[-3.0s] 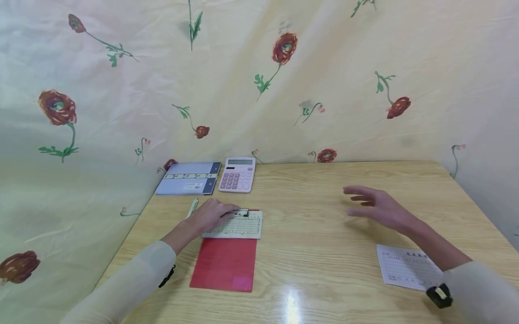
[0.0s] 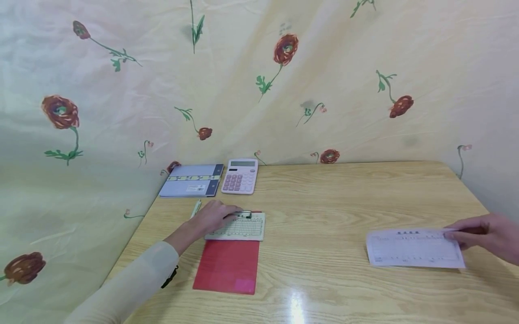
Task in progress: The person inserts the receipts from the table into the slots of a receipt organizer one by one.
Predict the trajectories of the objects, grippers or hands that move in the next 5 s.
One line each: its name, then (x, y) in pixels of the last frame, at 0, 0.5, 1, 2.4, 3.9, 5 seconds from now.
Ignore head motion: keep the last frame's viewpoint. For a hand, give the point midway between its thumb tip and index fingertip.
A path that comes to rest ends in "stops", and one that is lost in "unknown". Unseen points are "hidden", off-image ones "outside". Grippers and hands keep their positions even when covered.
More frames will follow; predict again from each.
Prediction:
white paper receipt: (414, 248) (364, 222) (310, 226) (235, 237) (233, 230) (234, 227)
right hand: (456, 235) (400, 207) (338, 205) (266, 225) stops

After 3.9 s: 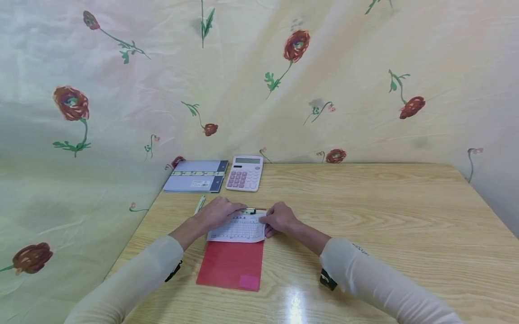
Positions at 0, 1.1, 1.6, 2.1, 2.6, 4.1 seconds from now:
right hand: (269, 223) (269, 222) (269, 220) (270, 220) (270, 220) (276, 214)

